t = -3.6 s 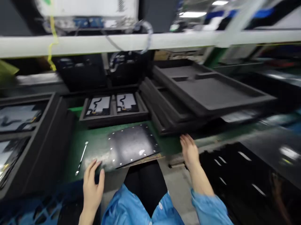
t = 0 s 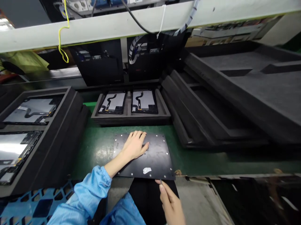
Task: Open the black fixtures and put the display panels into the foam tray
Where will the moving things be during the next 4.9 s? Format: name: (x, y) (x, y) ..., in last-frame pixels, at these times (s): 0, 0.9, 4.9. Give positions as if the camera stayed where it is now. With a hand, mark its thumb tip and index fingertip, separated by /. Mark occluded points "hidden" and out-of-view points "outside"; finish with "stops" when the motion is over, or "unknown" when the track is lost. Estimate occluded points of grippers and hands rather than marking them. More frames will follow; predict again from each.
black fixture with hinged lid: (143, 156) (141, 151) (143, 161)
metal pry tool: (162, 186) (165, 179) hidden
black two-slot foam tray: (254, 81) (254, 81) (124, 102)
left hand: (148, 143)/(147, 134) (138, 165)/(148, 159) unknown
right hand: (160, 188)/(156, 181) (168, 185)/(162, 184) (179, 126)/(171, 103)

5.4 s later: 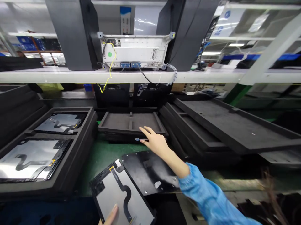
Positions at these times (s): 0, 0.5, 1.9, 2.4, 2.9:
metal pry tool: (142, 139) (163, 153) hidden hidden (187, 185)
display panel with ribbon cable: hidden (133, 189) (124, 122) (117, 121) (122, 120)
right hand: (144, 140)/(142, 129) (157, 151)/(157, 143) unknown

